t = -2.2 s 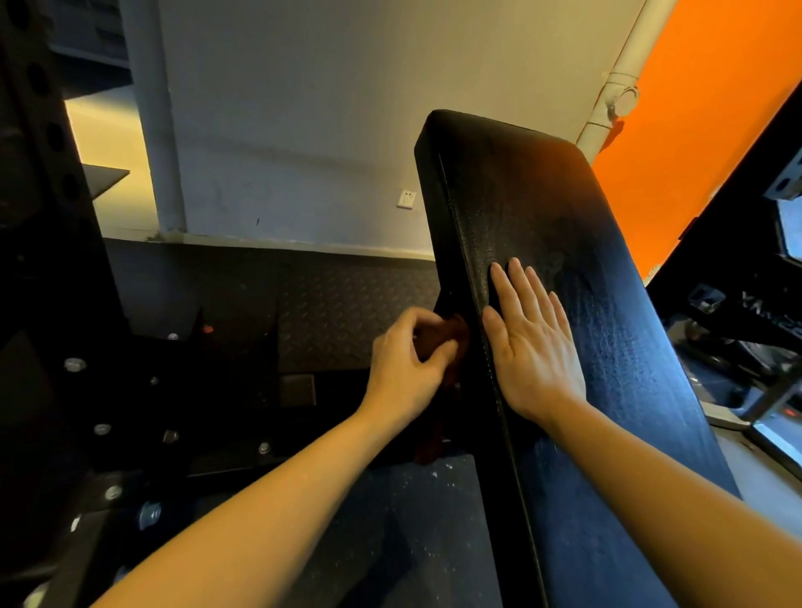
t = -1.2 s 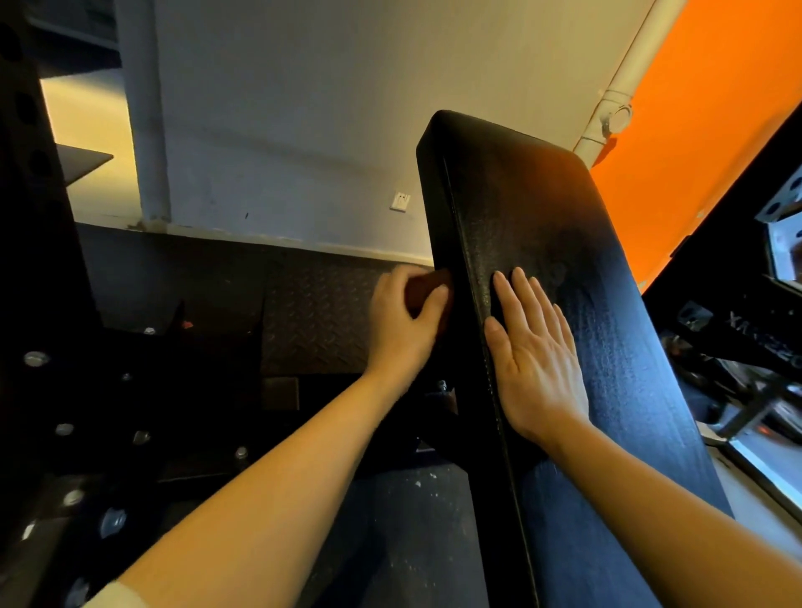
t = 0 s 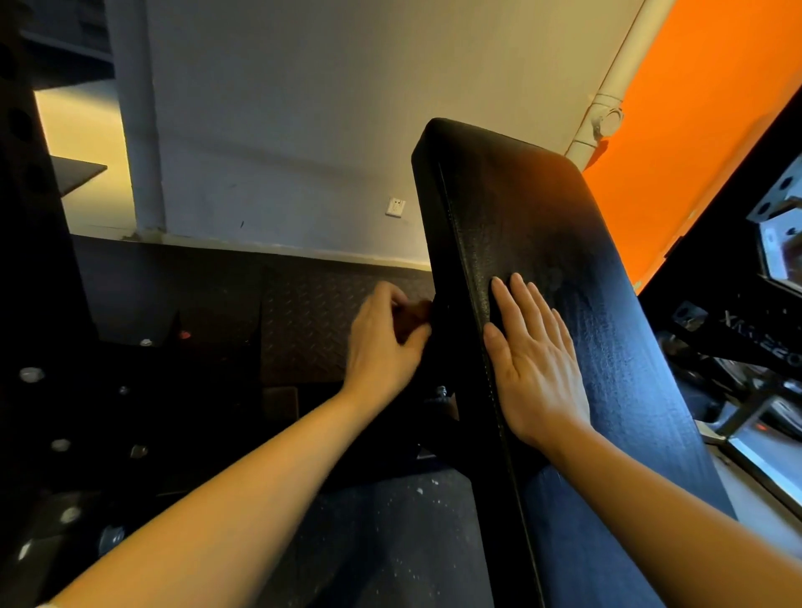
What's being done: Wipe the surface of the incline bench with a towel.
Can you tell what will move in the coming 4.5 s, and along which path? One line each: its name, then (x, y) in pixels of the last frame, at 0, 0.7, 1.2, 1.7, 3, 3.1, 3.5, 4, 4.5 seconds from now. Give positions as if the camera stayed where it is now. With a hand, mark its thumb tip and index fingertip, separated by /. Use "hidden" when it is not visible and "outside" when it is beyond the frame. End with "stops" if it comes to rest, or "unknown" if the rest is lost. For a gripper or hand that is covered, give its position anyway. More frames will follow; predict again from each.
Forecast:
dark red towel: (414, 320) (429, 301) (430, 314) (431, 319) (426, 300) (423, 299) (419, 308) (410, 309) (411, 308)
left hand: (430, 324)/(416, 302) (445, 298)/(446, 283) (448, 311)/(451, 293) (451, 318)/(452, 303) (451, 296)/(438, 276) (442, 304)/(430, 284) (445, 304)/(429, 287) (427, 308)/(412, 292) (433, 301)/(411, 284)

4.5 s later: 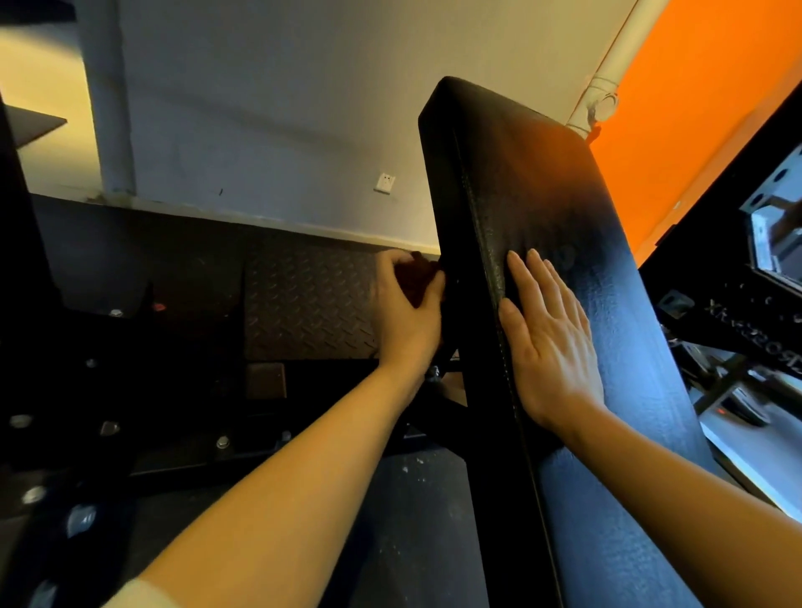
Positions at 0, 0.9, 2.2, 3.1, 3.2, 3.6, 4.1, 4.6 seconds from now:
dark red towel: (417, 281) (431, 334) (463, 353) (503, 251) (496, 223) (523, 243) (586, 555) outside
left hand: (442, 275)/(419, 255) (447, 333)/(440, 303) (474, 292)/(428, 264) (480, 258)/(471, 218) (501, 267)/(477, 212) (498, 329)/(481, 285) (507, 559)/(508, 513) outside
right hand: (511, 297)/(515, 247) (508, 299)/(514, 247) (526, 321)/(531, 271) (491, 246)/(500, 195) (493, 212)/(505, 164) (507, 237)/(503, 201) (559, 583)/(541, 480) outside

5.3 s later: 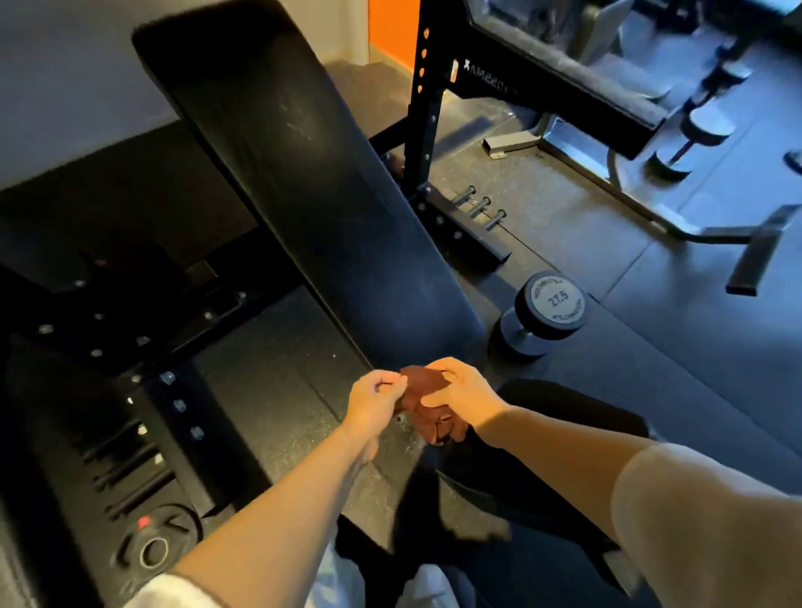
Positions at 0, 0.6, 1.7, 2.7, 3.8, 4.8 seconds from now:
dark red towel: (430, 404) outside hidden hidden outside outside
left hand: (404, 383)/(409, 385) outside unknown
right hand: (424, 402)/(420, 378) outside unknown

